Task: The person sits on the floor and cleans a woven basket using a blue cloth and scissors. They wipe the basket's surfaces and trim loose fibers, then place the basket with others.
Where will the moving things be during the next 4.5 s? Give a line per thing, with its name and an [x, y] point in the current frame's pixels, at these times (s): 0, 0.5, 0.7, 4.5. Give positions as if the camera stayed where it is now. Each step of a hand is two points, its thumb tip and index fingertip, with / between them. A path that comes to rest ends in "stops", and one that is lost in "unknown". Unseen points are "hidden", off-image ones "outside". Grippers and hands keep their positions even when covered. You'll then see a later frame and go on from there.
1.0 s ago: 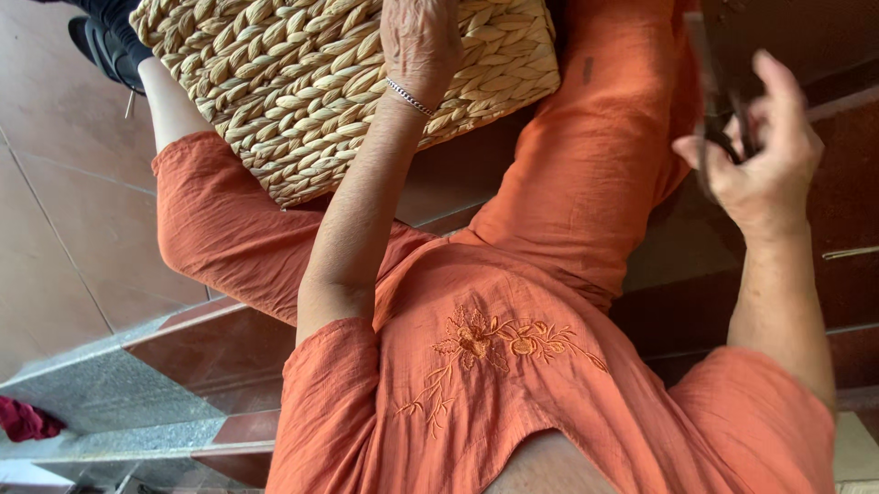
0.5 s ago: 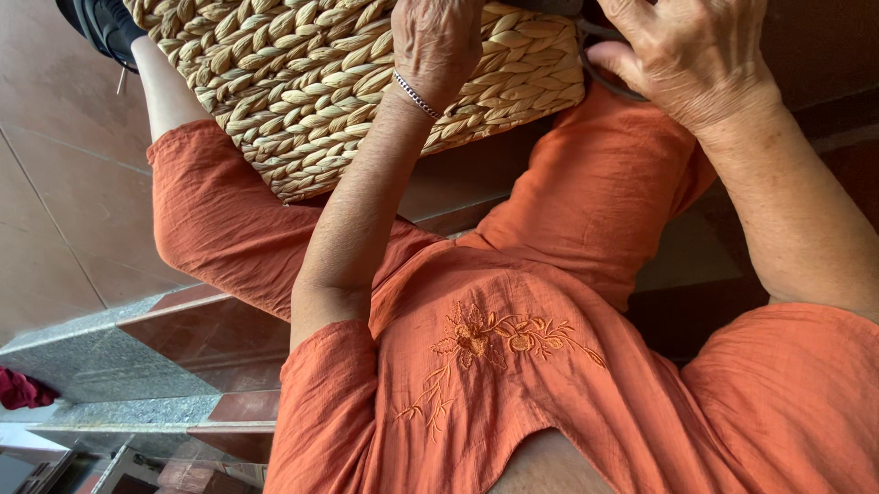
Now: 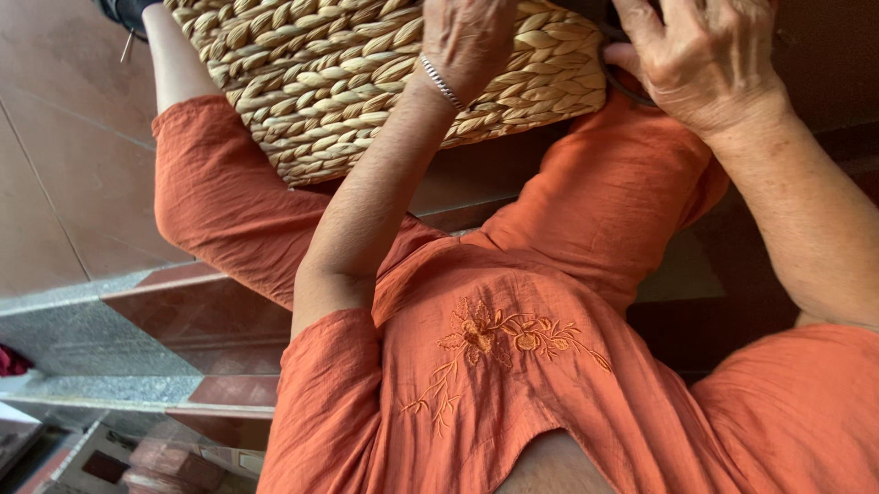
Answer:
woven rectangular basket: [386, 53] [409, 42] [415, 41] hidden
large dark metal scissors: [621, 38] [629, 12] [636, 17] outside
right hand: [608, 45]/outside [634, 43]/outside [651, 52]/outside outside

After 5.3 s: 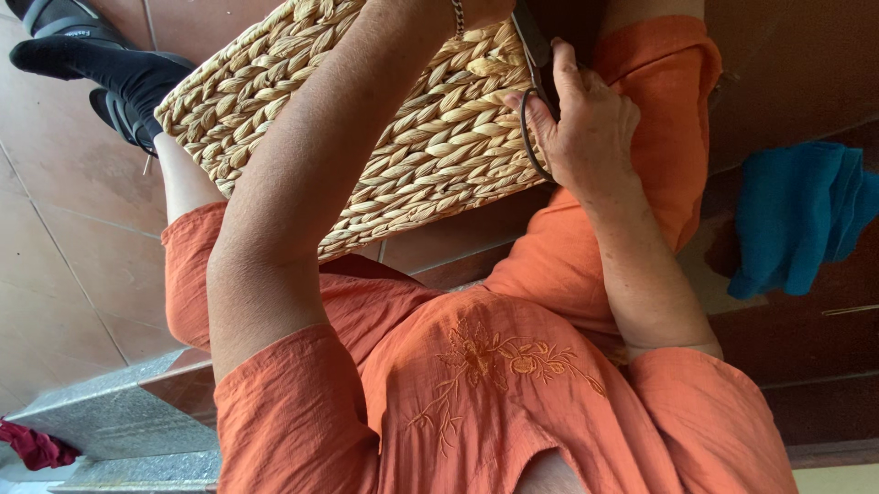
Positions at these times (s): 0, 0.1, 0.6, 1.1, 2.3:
woven rectangular basket: hidden hidden [377, 114] [309, 99] [359, 65]
large dark metal scissors: [538, 75] [540, 75] [580, 4] outside outside
right hand: [513, 98]/[557, 43] [519, 95]/[553, 50] outside outside [623, 16]/outside

